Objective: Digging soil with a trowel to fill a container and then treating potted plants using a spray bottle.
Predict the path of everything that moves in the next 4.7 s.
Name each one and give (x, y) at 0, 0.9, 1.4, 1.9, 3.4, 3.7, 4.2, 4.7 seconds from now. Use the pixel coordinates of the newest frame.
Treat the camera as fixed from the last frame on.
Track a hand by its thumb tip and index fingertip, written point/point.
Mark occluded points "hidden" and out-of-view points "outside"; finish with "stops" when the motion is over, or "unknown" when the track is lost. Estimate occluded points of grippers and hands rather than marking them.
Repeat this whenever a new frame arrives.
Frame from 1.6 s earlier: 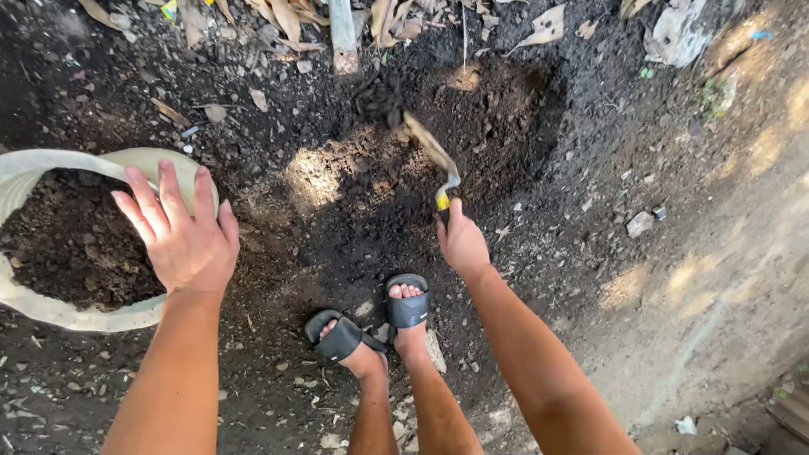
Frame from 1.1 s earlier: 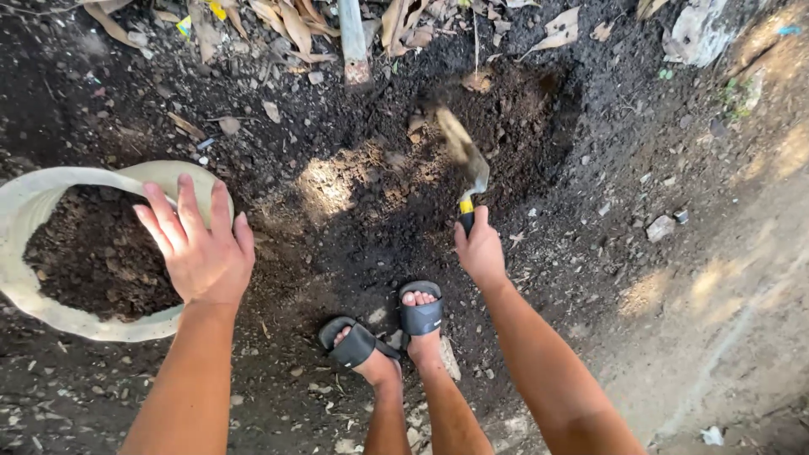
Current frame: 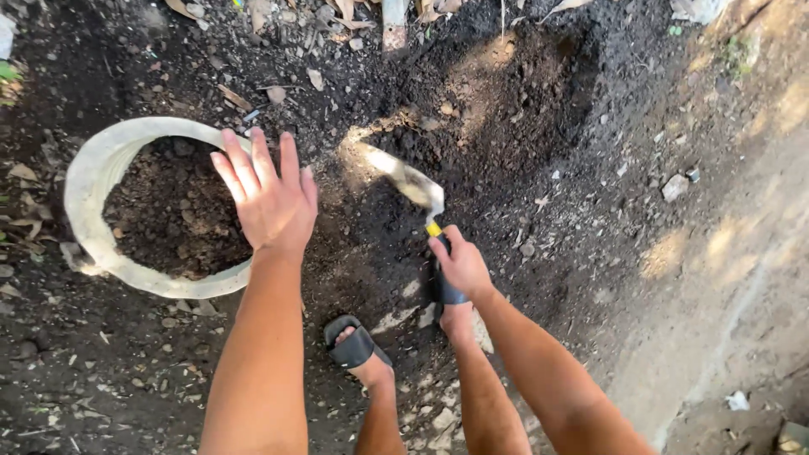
trowel with yellow and black handle: (420, 196) (498, 200) (490, 222) (476, 187) (461, 167) (441, 148) (449, 168) (239, 198)
left hand: (306, 168)/(283, 132) (397, 164)/(401, 149) (422, 142)/(426, 140) (416, 145)/(423, 134) (302, 127)/(298, 111) (298, 217)/(273, 187) (282, 246)/(251, 213) (110, 265)/(102, 252)
right hand: (431, 242)/(443, 243) (486, 241)/(492, 241) (479, 265)/(475, 271) (472, 223)/(463, 232) (456, 202)/(456, 214) (433, 176)/(431, 190) (452, 211)/(443, 224) (275, 264)/(288, 246)

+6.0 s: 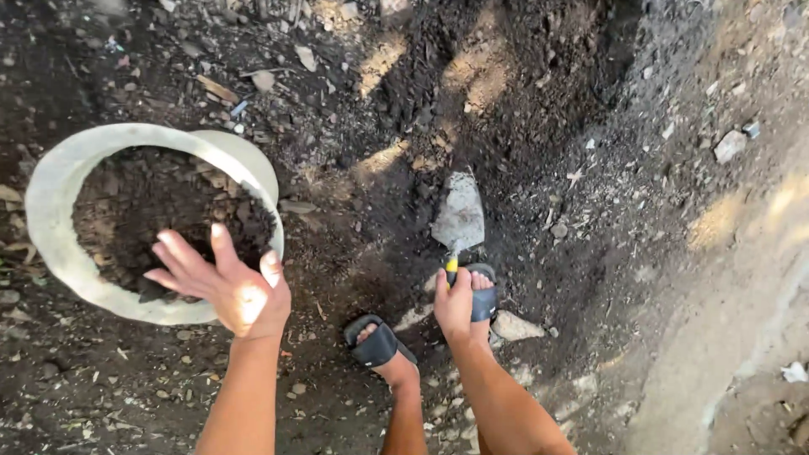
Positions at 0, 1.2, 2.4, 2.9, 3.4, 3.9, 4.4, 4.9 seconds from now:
trowel with yellow and black handle: (458, 227) (425, 140) (253, 265) (231, 310) (215, 281) (466, 158) (488, 113) (387, 177)
left hand: (268, 255)/(215, 227) (272, 251)/(221, 229) (184, 323)/(120, 318) (179, 346)/(125, 335) (234, 314)/(164, 317) (346, 252)/(288, 225) (442, 268)/(433, 263) (391, 241)/(380, 237)
right hand: (443, 275)/(456, 281) (409, 179)/(414, 184) (279, 350)/(291, 336) (281, 382)/(295, 355) (277, 344)/(280, 318) (461, 239)/(473, 227) (478, 171)/(491, 168) (406, 236)/(416, 216)

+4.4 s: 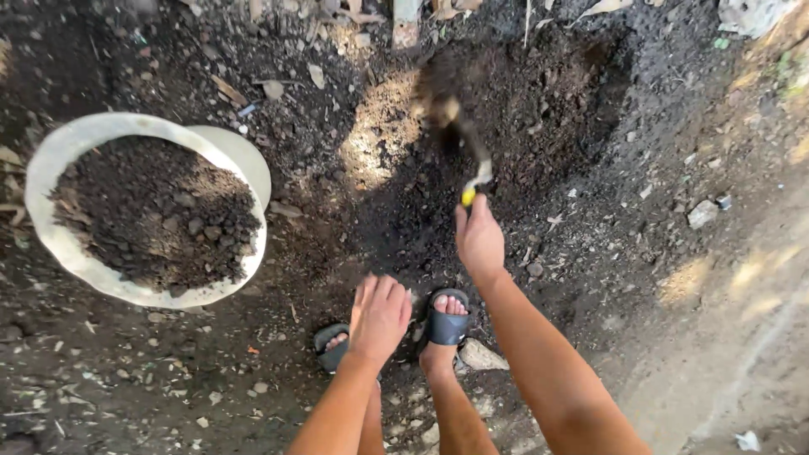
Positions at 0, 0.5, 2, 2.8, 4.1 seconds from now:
trowel with yellow and black handle: (475, 154) (370, 200) (398, 251) (406, 245) (413, 233)
left hand: (409, 295)/(401, 289) (366, 260)/(357, 254) (408, 276)/(408, 289) (409, 270)/(413, 271) (441, 258)/(439, 250)
right hand: (459, 207)/(471, 205) (379, 259)/(392, 241) (400, 299)/(400, 291) (410, 288)/(413, 279) (449, 257)/(440, 274)

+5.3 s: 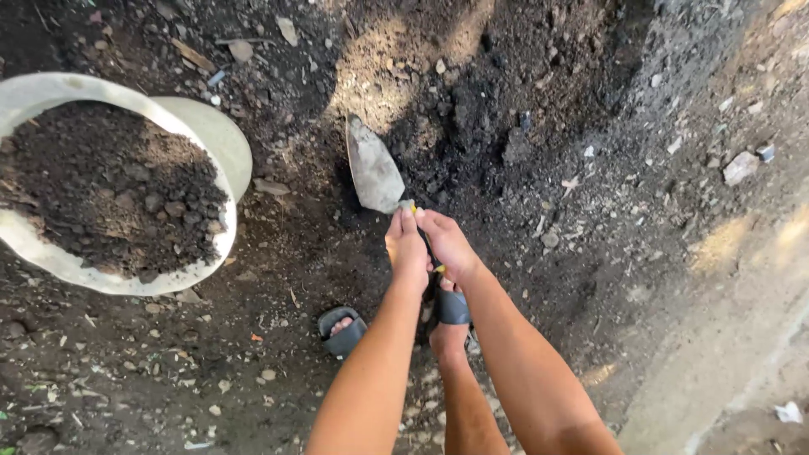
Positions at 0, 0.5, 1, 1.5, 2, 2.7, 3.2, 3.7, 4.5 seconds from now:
trowel with yellow and black handle: (380, 181) (424, 183) (387, 155) (405, 174) (428, 166) (478, 147) (530, 164) (516, 157) (445, 178)
left hand: (399, 204)/(409, 202) (417, 215)/(437, 216) (386, 191)/(406, 195) (414, 221)/(425, 212) (410, 336)/(407, 321) (484, 375)/(474, 350) (481, 375)/(470, 342) (482, 384)/(471, 347) (478, 390)/(467, 350)
right hand: (416, 211)/(403, 218) (428, 221)/(434, 218) (403, 199)/(394, 205) (429, 221)/(420, 227) (459, 206)/(438, 212) (462, 189)/(476, 187) (482, 201)/(493, 206) (482, 197)/(491, 204) (458, 221)/(474, 219)

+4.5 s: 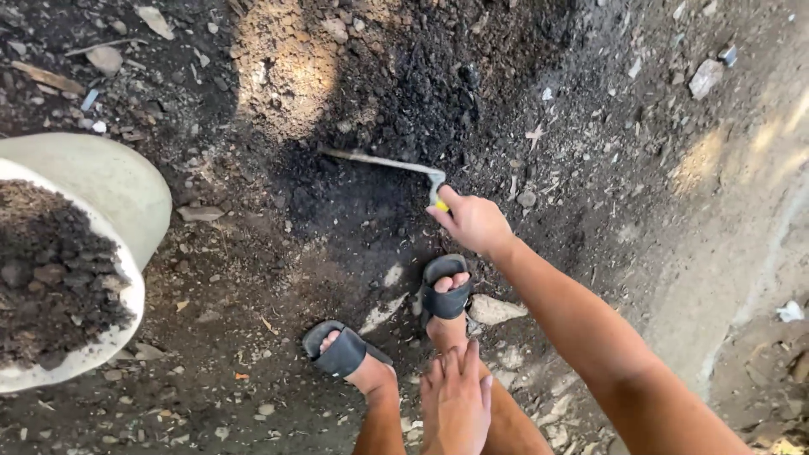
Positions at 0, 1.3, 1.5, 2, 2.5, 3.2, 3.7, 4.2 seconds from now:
trowel with yellow and black handle: (407, 167) (457, 140) (382, 155) (320, 193) (42, 255) (414, 71) (347, 94) (366, 117)
left hand: (489, 380)/(469, 341) (432, 323)/(413, 297) (386, 322)/(360, 293) (113, 398)/outside outside outside (27, 291)/outside (331, 94)/(292, 44)
right hand: (431, 209)/(447, 202) (450, 170)/(439, 194) (383, 165)/(379, 191) (330, 234)/(326, 258) (91, 372)/(104, 317) (398, 114)/(400, 130) (338, 128)/(334, 145) (358, 150)/(352, 172)

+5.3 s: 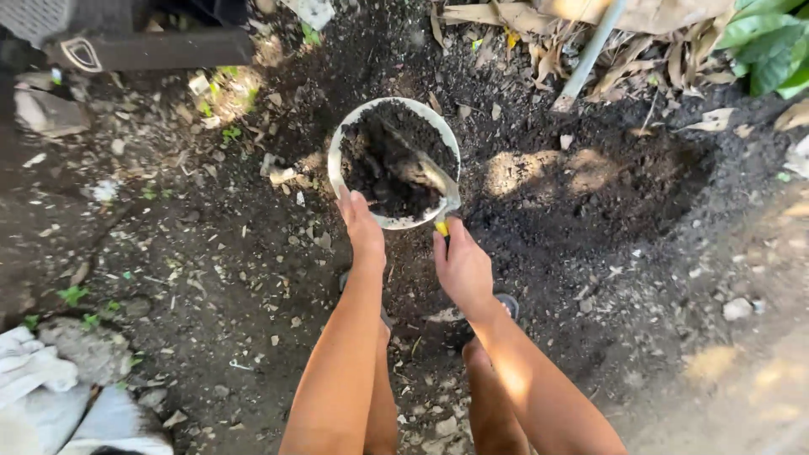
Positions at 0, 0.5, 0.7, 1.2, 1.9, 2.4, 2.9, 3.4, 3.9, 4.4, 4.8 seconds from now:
trowel with yellow and black handle: (436, 181) (404, 192) (392, 201) (454, 202) (430, 153) (417, 174) (398, 177) stops
machete with wooden handle: (597, 44) (597, 44) (597, 44) (597, 44) (597, 44) (597, 44) (597, 44) outside outside (447, 100) (507, 89)
left hand: (356, 197)/(340, 189) (336, 199)/(334, 192) (327, 195)/(333, 193) (349, 182)/(330, 171) (333, 186)/(340, 175) (354, 209)/(359, 203) (429, 160)/(416, 161) (417, 185)/(400, 166) (349, 233)/(330, 237) (370, 217)/(355, 219) (334, 186)/(344, 184)
right hand: (437, 237)/(447, 228) (396, 245)/(408, 231) (395, 251)/(407, 239) (424, 245)/(443, 236) (443, 199)/(451, 182) (426, 234)/(434, 206) (546, 67)/(550, 75) outside outside (403, 127)/(404, 105) (442, 129)/(441, 133)

